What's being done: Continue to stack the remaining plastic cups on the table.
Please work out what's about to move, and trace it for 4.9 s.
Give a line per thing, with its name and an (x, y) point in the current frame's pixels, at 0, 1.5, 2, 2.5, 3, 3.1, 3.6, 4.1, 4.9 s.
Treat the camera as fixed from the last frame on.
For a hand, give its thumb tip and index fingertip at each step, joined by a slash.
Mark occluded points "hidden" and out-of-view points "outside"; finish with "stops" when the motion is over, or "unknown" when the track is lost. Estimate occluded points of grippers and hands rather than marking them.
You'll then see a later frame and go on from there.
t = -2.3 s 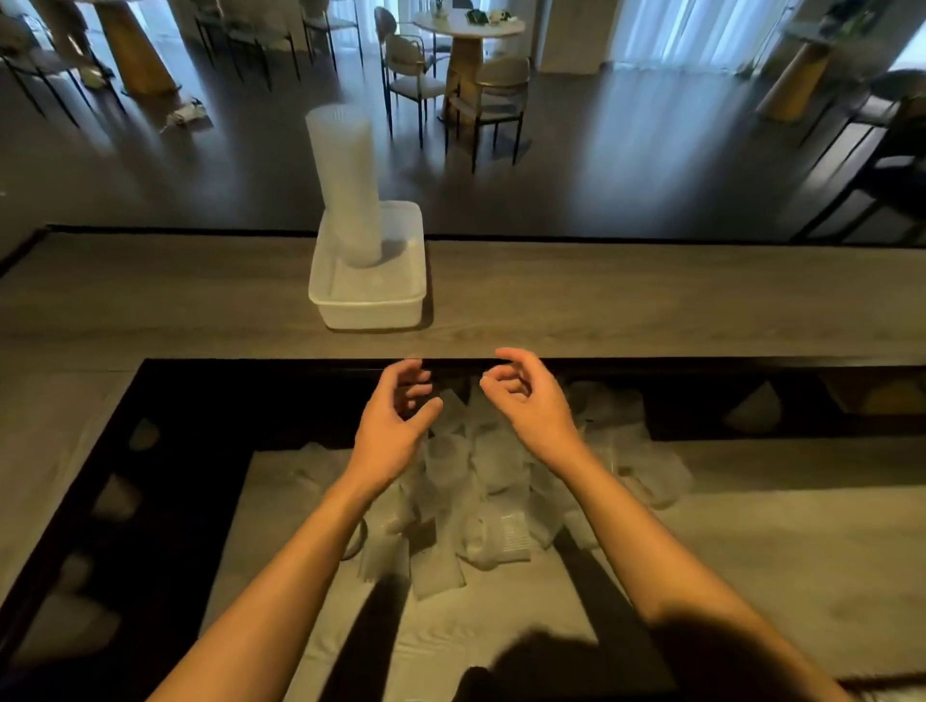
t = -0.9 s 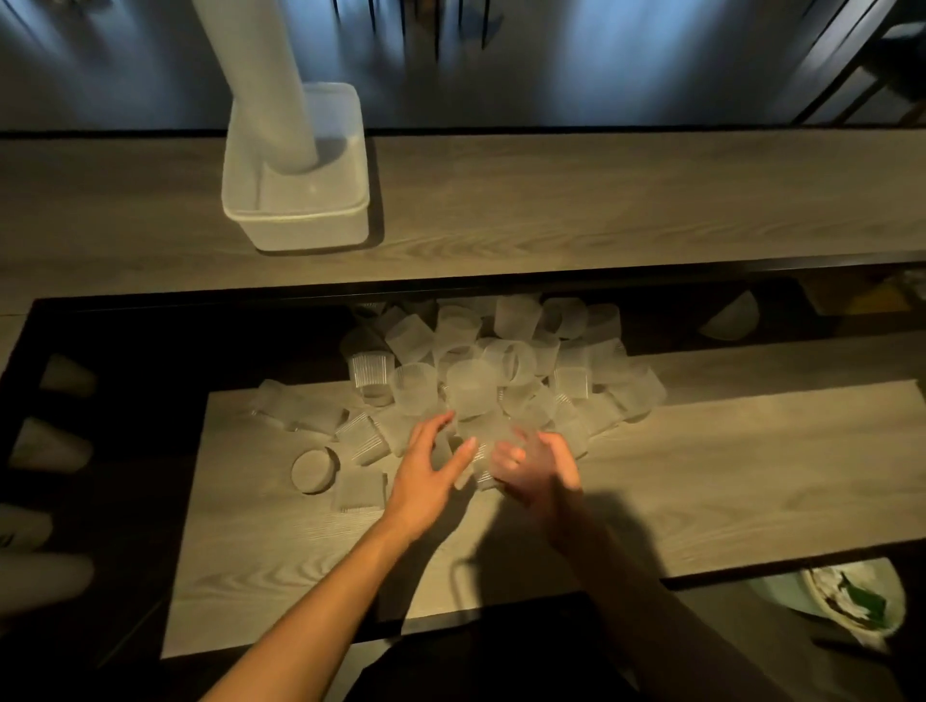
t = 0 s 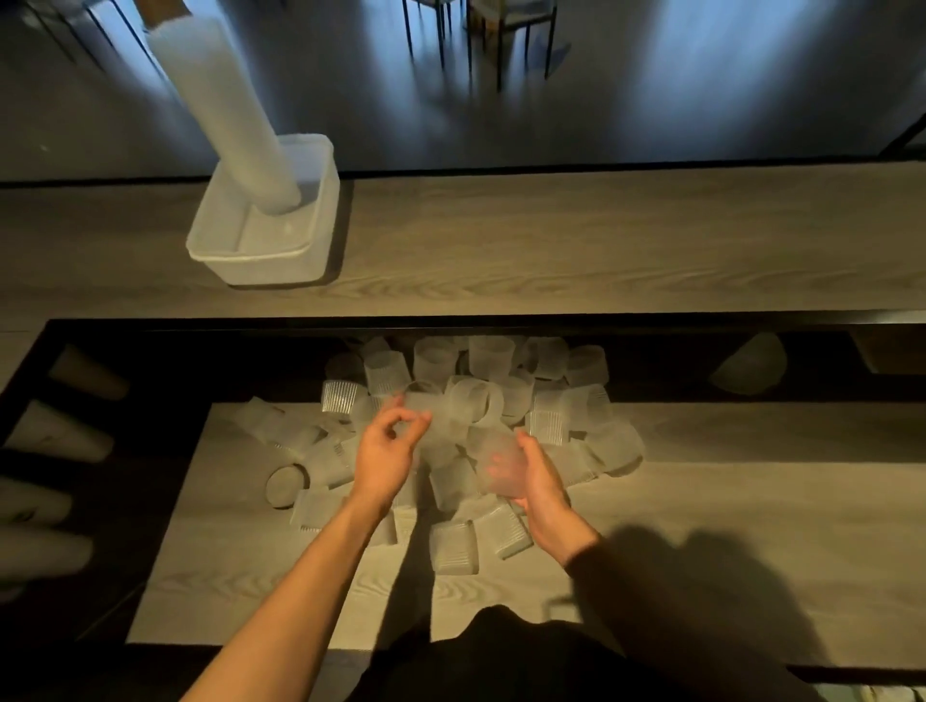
stack of translucent ribbed plastic cups: (499, 463) (572, 499) (550, 502) (531, 527) (518, 543) (532, 531) (549, 537) (553, 519) (555, 467)
translucent ribbed plastic cup: (502, 530) (540, 589) (498, 492) (492, 509) hidden hidden hidden hidden hidden
translucent ribbed plastic cup: (453, 547) (453, 547) (453, 547) (453, 547) (453, 547) (453, 547) (481, 548) (511, 505) hidden
left hand: (430, 416)/(431, 426) (549, 619)/(545, 548) (513, 516)/(490, 490) (510, 522)/(488, 494) (505, 533)/(501, 508) (508, 594)/(484, 522) (490, 578)/(468, 519) (535, 544)/(505, 479) (492, 421)/(473, 370)
right hand: (516, 432)/(504, 441) (590, 462)/(576, 472) (568, 469)/(556, 471) (552, 496)/(537, 494) (537, 507)/(522, 506) (554, 499)/(540, 501) (568, 506)/(560, 511) (571, 485)/(552, 489) (583, 440)/(569, 438)

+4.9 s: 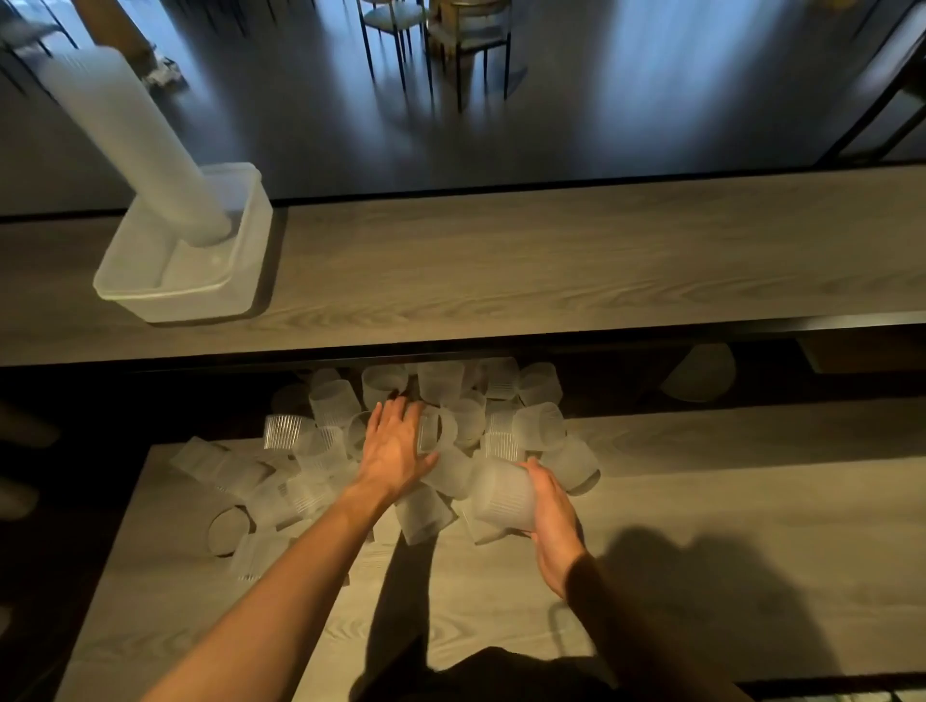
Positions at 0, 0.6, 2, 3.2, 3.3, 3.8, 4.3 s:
stack of translucent ribbed plastic cups: (503, 494) (491, 484) (504, 499) (421, 551) (423, 565) (395, 593) (303, 592)
translucent ribbed plastic cup: (424, 430) (449, 491) hidden hidden hidden hidden hidden
translucent ribbed plastic cup: hidden hidden hidden (355, 579) (359, 574) (326, 574) (255, 581)
left hand: (442, 447)/(421, 396) (468, 479)/(457, 443) (449, 496)/(455, 441) (346, 603)/(351, 532) (329, 616)/(368, 546) (336, 595)/(324, 525) (260, 614)/(260, 568)
right hand: (530, 464)/(519, 461) (502, 445)/(489, 443) (530, 468)/(520, 474) (438, 517)/(431, 527) (441, 532)/(437, 538) (401, 557)/(412, 557) (329, 554)/(321, 555)

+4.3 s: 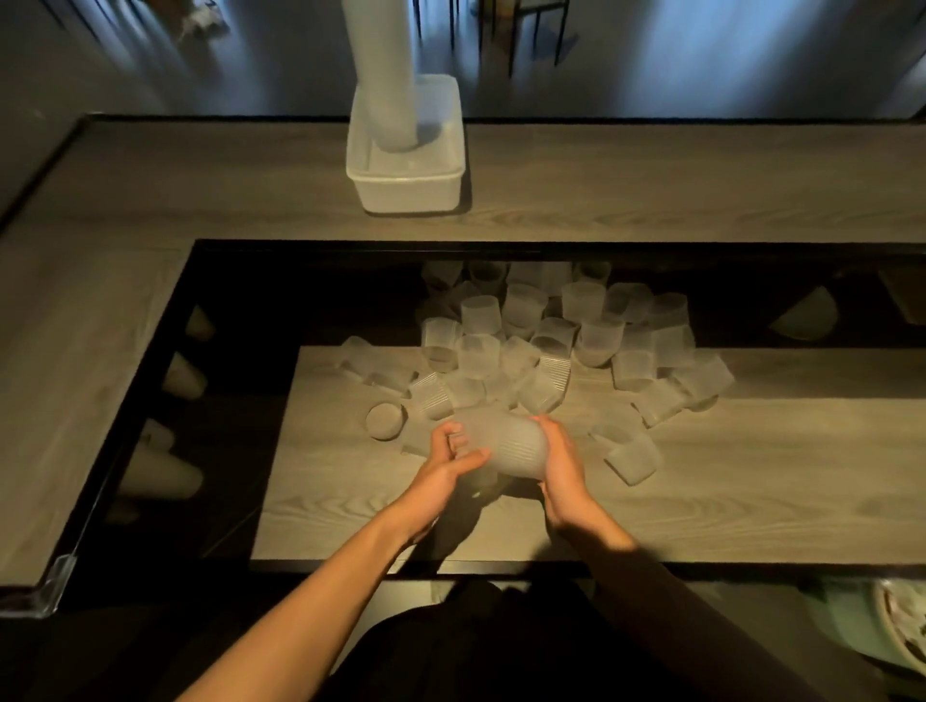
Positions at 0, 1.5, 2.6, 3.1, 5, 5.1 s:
stack of translucent ribbed plastic cups: (514, 446) (556, 477) (505, 442) (515, 450) (468, 444) (480, 443)
translucent ribbed plastic cup: (417, 439) (417, 439) (421, 441) (443, 452) hidden hidden
left hand: (487, 458)/(468, 429) (514, 499)/(494, 438) (423, 445)/(403, 406) (452, 465)/(435, 416) (437, 416)/(438, 412) (440, 412)/(450, 411)
right hand: (536, 416)/(523, 420) (538, 465)/(561, 461) (527, 410)/(513, 420) (539, 422)/(526, 427) (495, 408)/(485, 411) (507, 412)/(496, 414)

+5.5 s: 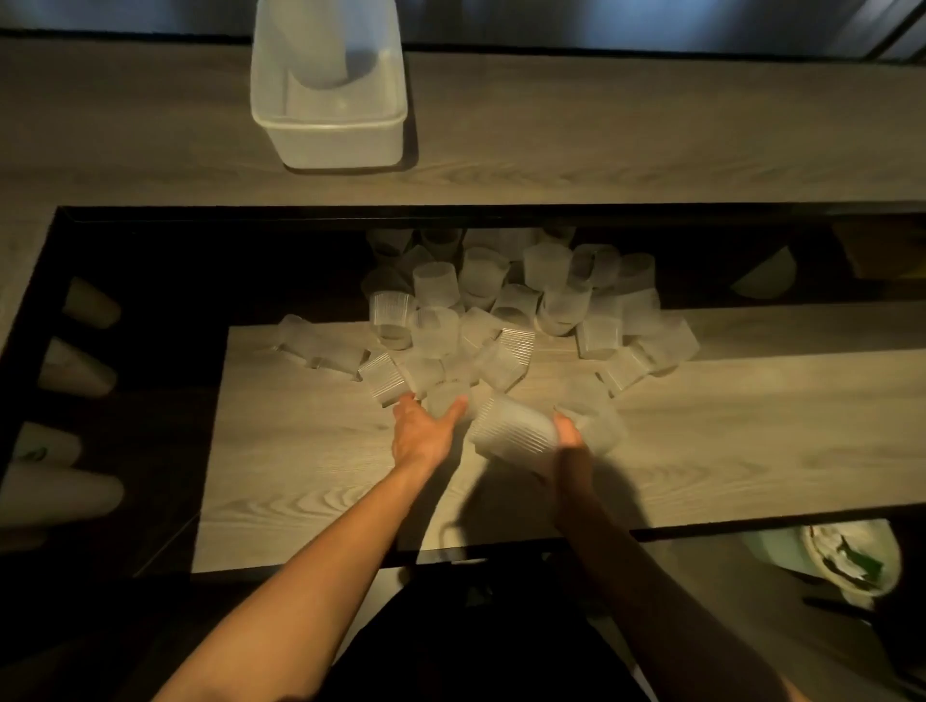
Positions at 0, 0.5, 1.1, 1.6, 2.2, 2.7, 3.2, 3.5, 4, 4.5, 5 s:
stack of translucent ribbed plastic cups: (515, 436) (520, 430) (443, 450) (455, 423) (496, 438) (485, 409) (473, 388) (500, 384) (558, 419) (580, 400) (581, 404)
translucent ribbed plastic cup: (449, 401) (440, 426) (403, 462) hidden hidden hidden hidden hidden hidden hidden hidden
translucent ribbed plastic cup: (385, 379) (385, 379) (385, 379) (385, 376) (403, 407) (426, 406) hidden hidden hidden hidden hidden
translucent ribbed plastic cup: (603, 431) (603, 431) (603, 431) (603, 431) (603, 431) (603, 431) (603, 431) (603, 431) (529, 541) (502, 423) (532, 405)
left hand: (466, 395)/(424, 392) (436, 422)/(430, 399) (390, 419)/(391, 412) (381, 383)/(382, 377) (417, 411)/(384, 381) (421, 412)/(412, 400) (432, 362)/(461, 379) (436, 389)/(444, 387) (535, 534)/(525, 504) (505, 420)/(500, 396) (555, 391)/(530, 380)
right hand: (548, 410)/(535, 420) (548, 413)/(541, 408) (468, 404)/(460, 408) (483, 395)/(470, 399) (520, 432)/(514, 425) (510, 379)/(496, 392) (506, 352)/(493, 358) (530, 353)/(516, 364) (596, 400)/(572, 407) (615, 374)/(602, 380) (608, 369)/(596, 374)

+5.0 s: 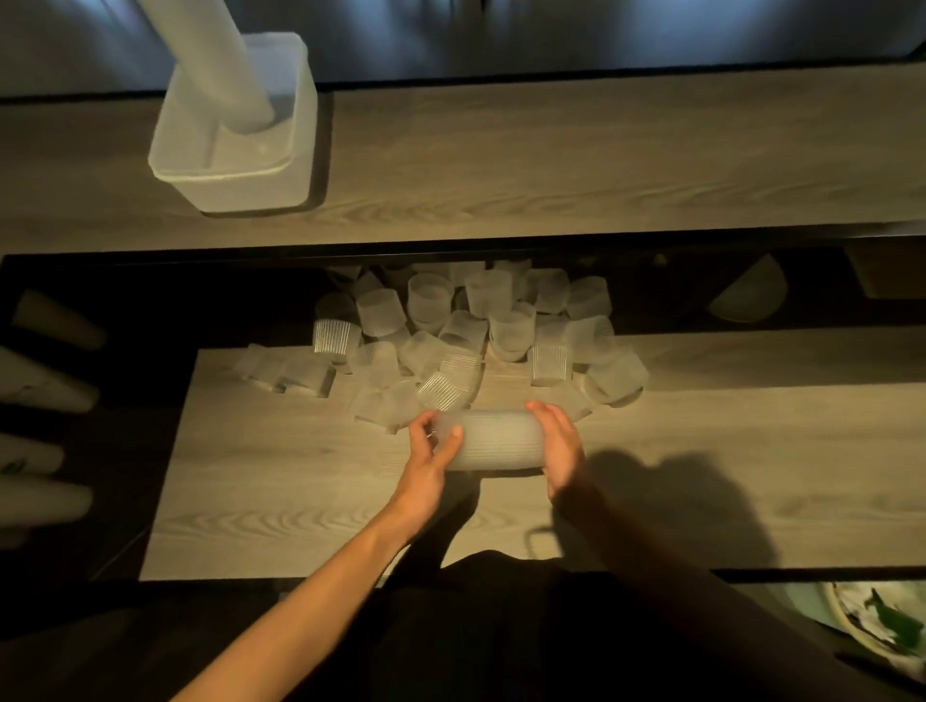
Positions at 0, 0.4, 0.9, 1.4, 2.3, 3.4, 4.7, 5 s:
stack of translucent ribbed plastic cups: (495, 440) (576, 435) (592, 447) (565, 454) (603, 446) (546, 437) (534, 437) (533, 434)
translucent ribbed plastic cup: (564, 401) (502, 430) (495, 444) hidden hidden hidden hidden hidden
translucent ribbed plastic cup: (571, 401) (571, 401) (571, 401) (571, 401) (539, 413) (500, 431) hidden hidden
translucent ribbed plastic cup: (441, 392) (441, 392) (441, 392) (441, 392) (441, 392) (441, 392) (453, 415) (477, 420)
left hand: (457, 428)/(445, 413) (523, 431)/(499, 403) (534, 443)/(521, 416) (526, 399)/(529, 404) (548, 434)/(545, 376) (509, 417)/(505, 417) (461, 404)/(423, 389) (479, 425)/(468, 419)
right hand: (528, 404)/(519, 408) (625, 414)/(606, 421) (627, 421)/(616, 428) (596, 426)/(584, 433) (644, 433)/(632, 435) (584, 414)/(573, 421) (569, 412)/(560, 424) (574, 413)/(562, 421)

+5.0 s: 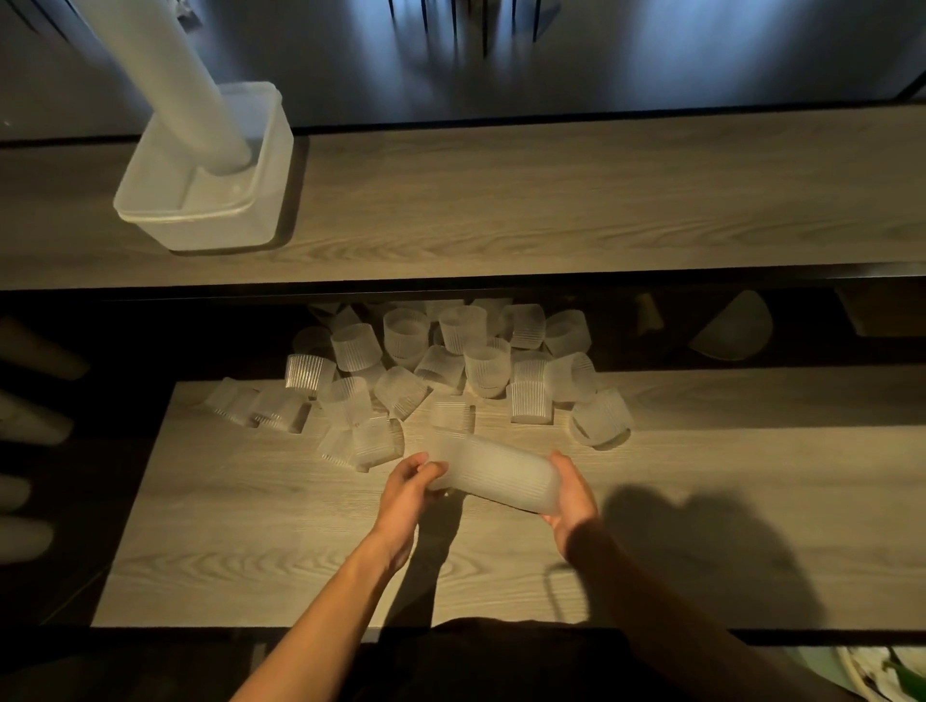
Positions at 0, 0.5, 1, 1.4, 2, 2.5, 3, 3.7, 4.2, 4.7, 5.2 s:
stack of translucent ribbed plastic cups: (503, 476) (491, 471) (494, 482) (516, 474) (510, 466) (486, 481) (488, 482) (445, 475) (414, 478) (374, 480) (367, 490)
translucent ribbed plastic cup: (376, 441) (376, 441) (376, 441) (376, 441) (376, 441) (376, 441) (378, 441) (381, 455) (359, 466) hidden hidden
left hand: (445, 466)/(437, 458) (422, 434)/(441, 446) (440, 438)/(462, 451) (451, 455)/(449, 390) (443, 441)/(423, 425) (427, 449)/(444, 458) (364, 481)/(372, 428) (363, 476)/(384, 431) (357, 472)/(354, 436) (310, 445)/(327, 430) (300, 475)/(321, 450)
right hand: (547, 454)/(537, 461) (543, 447)/(530, 455) (532, 449)/(521, 460) (556, 452)/(545, 459) (557, 449)/(544, 457) (529, 451)/(518, 455) (529, 457)/(517, 466) (484, 448)/(478, 470) (474, 455)/(467, 464) (427, 456)/(427, 469) (423, 466)/(418, 476)

